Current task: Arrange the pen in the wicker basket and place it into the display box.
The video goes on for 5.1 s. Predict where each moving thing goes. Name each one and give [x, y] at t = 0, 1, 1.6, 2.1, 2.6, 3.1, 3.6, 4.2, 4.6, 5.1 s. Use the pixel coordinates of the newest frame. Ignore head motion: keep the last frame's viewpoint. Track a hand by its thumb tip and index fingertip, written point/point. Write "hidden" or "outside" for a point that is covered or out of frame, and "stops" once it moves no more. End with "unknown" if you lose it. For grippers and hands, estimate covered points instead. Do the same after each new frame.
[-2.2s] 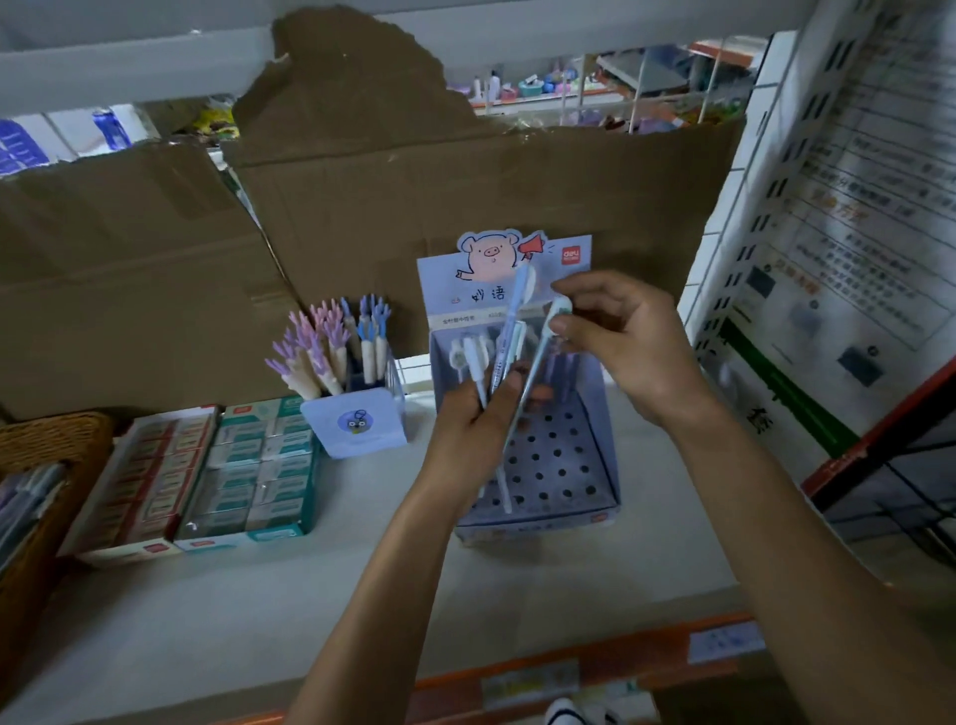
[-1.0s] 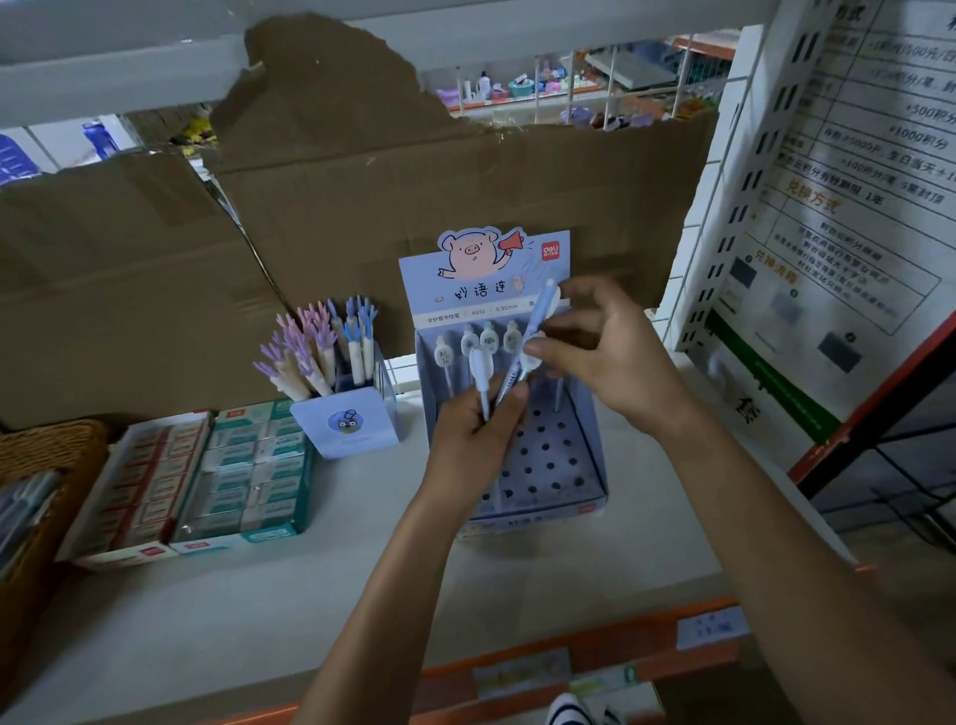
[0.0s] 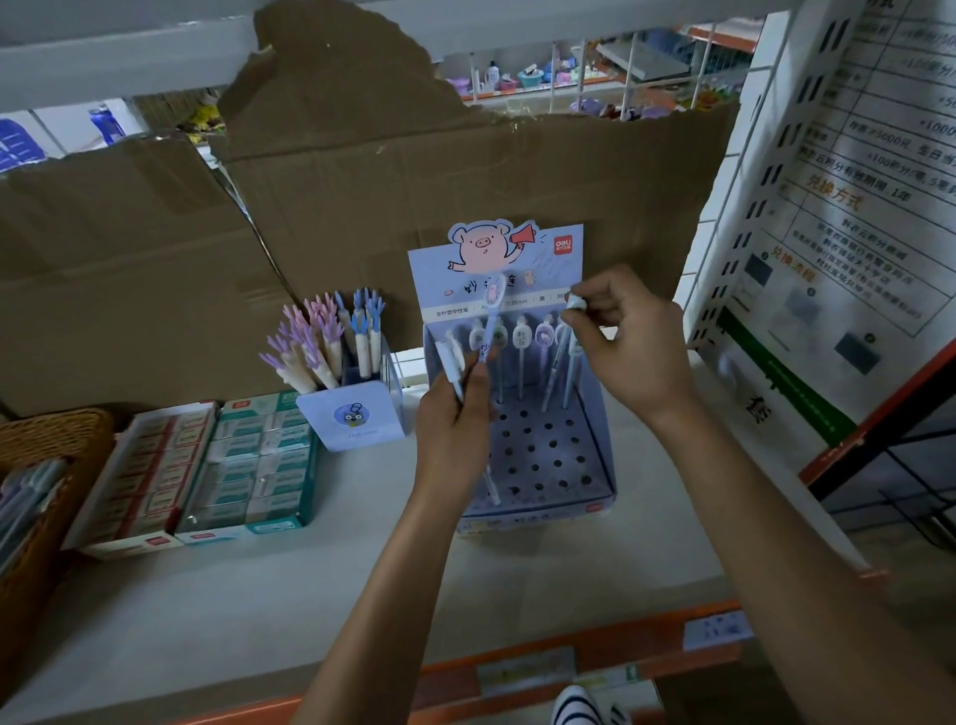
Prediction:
pale green pen: [559, 356] [548, 374] [548, 374] [548, 374] [548, 374] [548, 374] [548, 374] [548, 374] [548, 374] hidden
light blue pen: [488, 332] [495, 326] [531, 321] [533, 352] [533, 350] [531, 352] [529, 356] [529, 357] [531, 357] [524, 376]
white pen: [459, 393] [468, 387] [474, 391] [470, 377] [480, 366] [488, 371] stops
left hand: [474, 360]/[490, 343] [486, 363]/[501, 354] [486, 357]/[480, 365] [484, 378]/[486, 377] [490, 369]/[481, 376] [493, 387]/[487, 388] [494, 380]/[486, 373] [495, 378]/[484, 371] [494, 379]/[484, 373] [493, 389]/[486, 392]
right hand: [565, 311]/[576, 294] [559, 307]/[549, 276] [558, 280]/[565, 252] [540, 312]/[527, 290] [541, 305]/[530, 289] [537, 308]/[525, 291] [537, 309]/[526, 294] [539, 311]/[525, 297] [544, 311]/[530, 295] [534, 347]/[521, 343]

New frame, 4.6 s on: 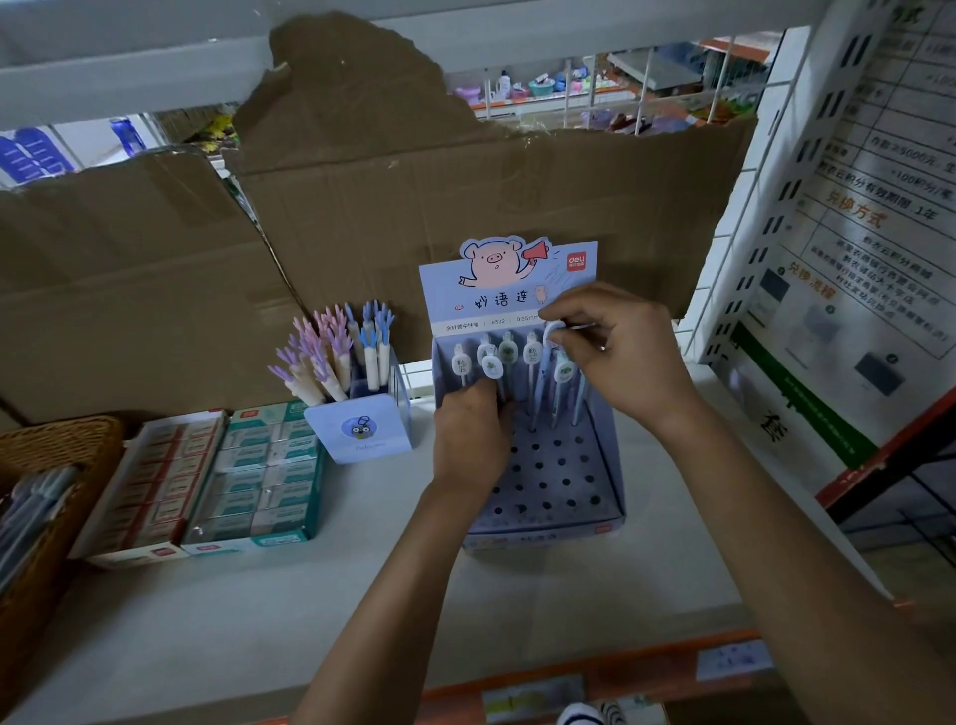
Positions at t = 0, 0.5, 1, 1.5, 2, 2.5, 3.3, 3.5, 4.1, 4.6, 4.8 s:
light blue pen: [542, 374] [534, 392] [534, 389] hidden hidden hidden hidden hidden hidden hidden hidden
bunch of pastel pens: [31, 511] [31, 511] [31, 511] [31, 511] [27, 522] outside [131, 422] [215, 405] [381, 373] [400, 369] [406, 368]
pale green pen: hidden hidden hidden hidden hidden hidden [81, 408] [175, 385] [432, 349] [481, 376] [482, 381]
left hand: [504, 394]/[493, 388] [502, 403]/[496, 406] [511, 400]/[501, 416] [191, 455]/[190, 426] [23, 579]/outside outside [133, 453]/[130, 454] [227, 436]/[218, 443] [392, 407]/[399, 406] [415, 400]/[421, 403] [420, 397]/[427, 403]
right hand: [555, 328]/[542, 311] [544, 363]/[532, 358] [541, 359]/[532, 344] [243, 461]/[236, 443] outside [13, 511]/outside [135, 372]/[131, 326] [230, 340]/[233, 307] [472, 287]/[462, 256] [499, 337]/[492, 313] [498, 343]/[493, 320]

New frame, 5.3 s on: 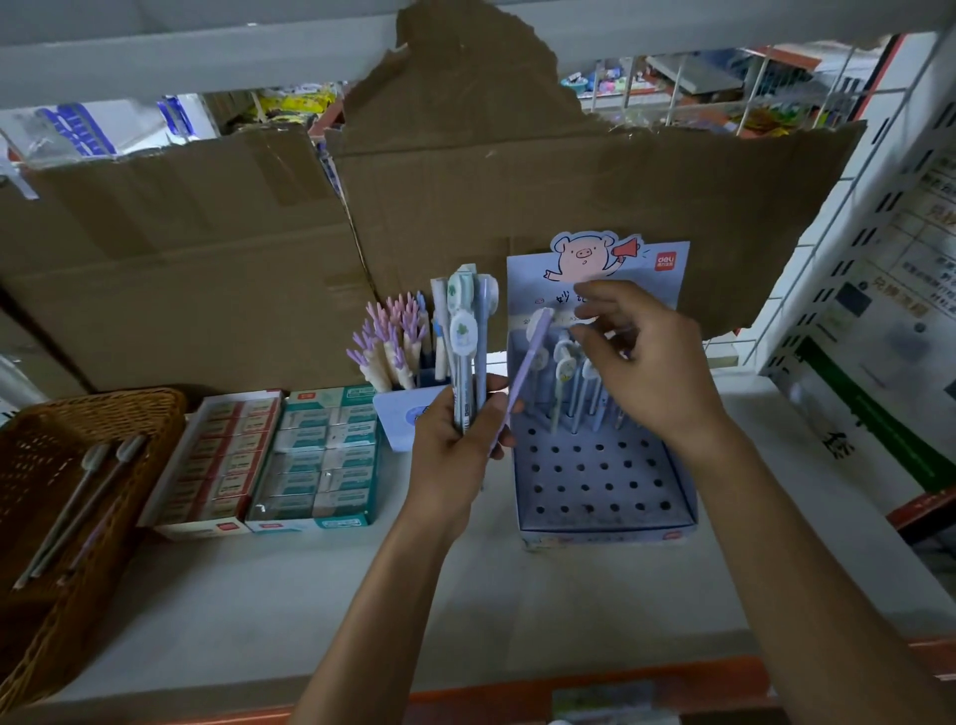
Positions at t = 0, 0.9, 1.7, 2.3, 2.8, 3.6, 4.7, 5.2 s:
bunch of pastel pens: [468, 359] [441, 374] [471, 385] [563, 385] [563, 379] [587, 398] [539, 395] [585, 391]
lavender pen: [523, 374] [552, 367] [537, 391] hidden hidden hidden hidden hidden
light blue pen: hidden hidden [507, 358] [629, 378] [706, 381] [674, 409] [674, 409] hidden
pale green pen: hidden hidden hidden [609, 362] [583, 351] [641, 382] [652, 393] [642, 408]
left hand: [499, 395]/[512, 392] [471, 392]/[476, 401] [489, 409]/[504, 414] [588, 416]/[596, 416] [574, 403]/[587, 396] [599, 425]/[615, 418] [556, 411]/[576, 415] [591, 419]/[604, 419]
right hand: [574, 325]/[572, 286] [569, 314]/[576, 300] [547, 362]/[546, 360] [649, 316]/[653, 289] [705, 335]/[730, 316] [686, 346]/[689, 313] [664, 349]/[666, 325] [652, 355]/[642, 330]

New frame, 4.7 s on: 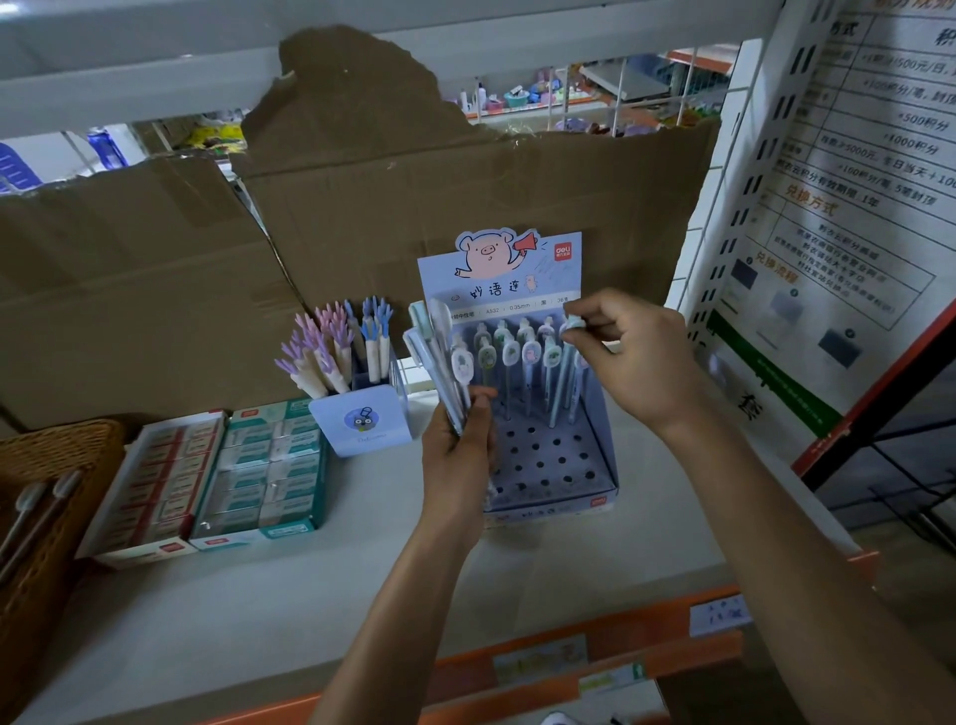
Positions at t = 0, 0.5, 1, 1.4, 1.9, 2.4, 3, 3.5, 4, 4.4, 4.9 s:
bunch of pastel pens: [448, 381] [487, 372] [464, 381] [444, 389] [460, 392] [446, 407] [420, 407] [423, 411] [408, 406] [400, 395] [441, 388]
pale green pen: [563, 372] [556, 387] [555, 392] [555, 392] [555, 392] [555, 392] hidden hidden hidden hidden hidden
white pen: hidden hidden [521, 377] [540, 377] [532, 393] [532, 393] [532, 393] [532, 393] [532, 393] hidden hidden
white pen: hidden hidden [496, 343] [469, 354] [499, 361] [500, 364] [514, 380] [510, 396] [510, 396] hidden hidden
pale green pen: hidden hidden [475, 347] [456, 357] [479, 361] [480, 361] [448, 351] [473, 351] [493, 341] [495, 384] [492, 396]
left hand: [477, 397]/[494, 399] [507, 401]/[518, 399] [496, 389]/[512, 387] [464, 393]/[489, 390] [481, 400]/[501, 415] [484, 403]/[498, 399] [440, 390]/[465, 380] [454, 394]/[483, 381] [441, 384]/[460, 363] [417, 388]/[435, 395] [446, 399]/[466, 406]
right hand: [564, 330]/[565, 308] [554, 336]/[545, 315] [533, 338]/[540, 308] [550, 342]/[546, 315] [544, 336]/[541, 303] [514, 331]/[517, 307] [526, 345]/[522, 327] [512, 325]/[510, 288] [516, 293]/[517, 267] [500, 351]/[496, 326] [490, 352]/[476, 321]

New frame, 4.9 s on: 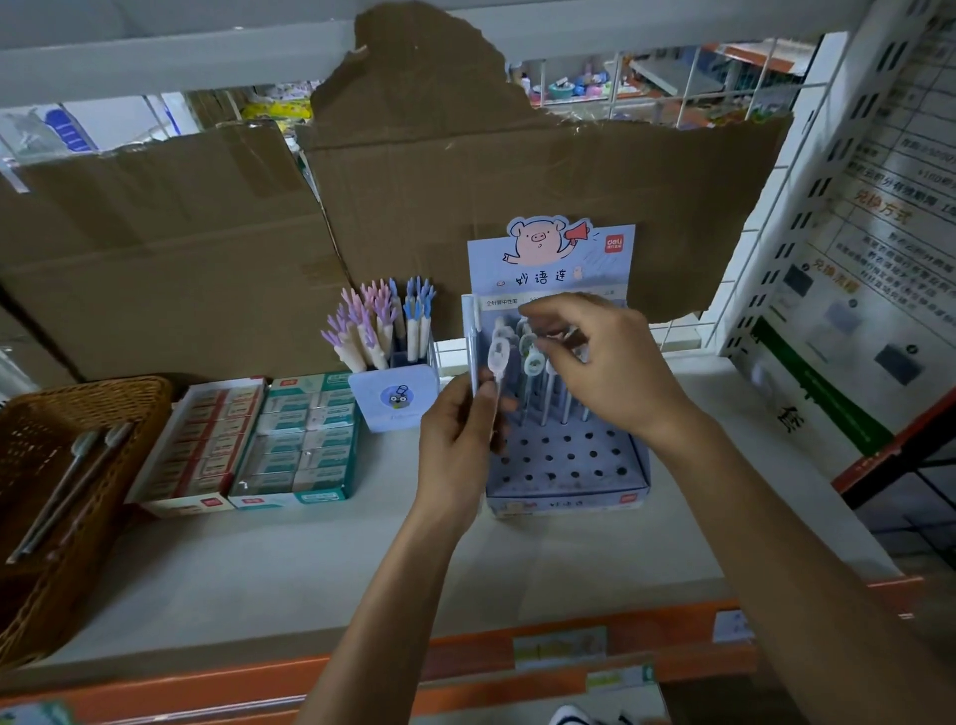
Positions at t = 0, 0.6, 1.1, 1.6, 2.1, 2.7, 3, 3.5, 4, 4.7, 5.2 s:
white pen: [496, 374] [516, 356] [517, 368] [516, 368] [508, 376] [505, 381] [505, 381] [505, 381] [505, 381] hidden hidden
light blue pen: hidden [446, 366] [457, 365] [467, 373] [489, 371] [652, 355] [653, 365] [627, 381] [626, 386] hidden hidden
left hand: [486, 382]/[505, 390] [458, 371]/[473, 349] [471, 382]/[484, 360] [483, 384]/[487, 357] [496, 392]/[496, 383] [598, 441]/[596, 411] [593, 457]/[591, 437] [590, 462]/[595, 438] [585, 434]/[587, 410] [113, 478]/[82, 431] [103, 500]/[59, 486]
right hand: [534, 339]/[523, 306] [530, 309]/[532, 292] [526, 324]/[526, 310] [526, 322]/[526, 306] [519, 345]/[508, 336] [653, 315]/[656, 280] [660, 335]/[665, 305] [628, 359]/[629, 332] [635, 360]/[640, 323] [154, 466]/[165, 456] [99, 452]/[74, 449]

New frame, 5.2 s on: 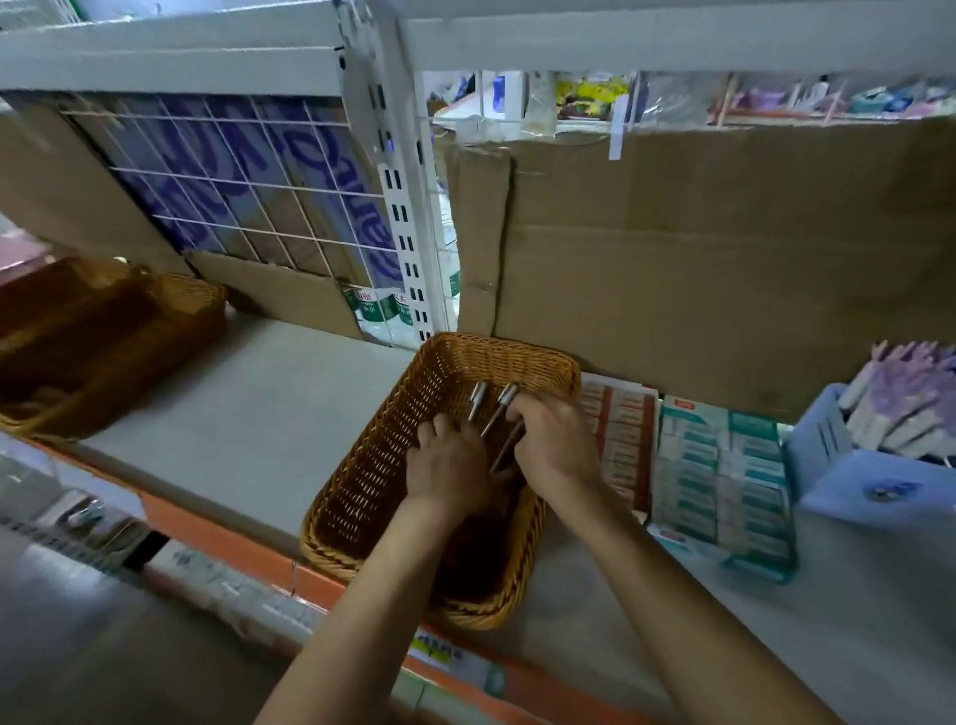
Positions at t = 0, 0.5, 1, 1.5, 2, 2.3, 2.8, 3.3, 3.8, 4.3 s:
small bunch of pastel pens: [491, 426] [487, 424] [579, 375] [886, 417] outside outside outside outside outside outside
left hand: [512, 463]/[464, 429] [471, 457]/[457, 441] [578, 404]/[581, 421] [892, 467]/[925, 497] outside outside outside outside outside outside
right hand: [539, 423]/[513, 409] [535, 425]/[506, 413] [623, 358]/[649, 324] outside outside outside outside outside outside outside

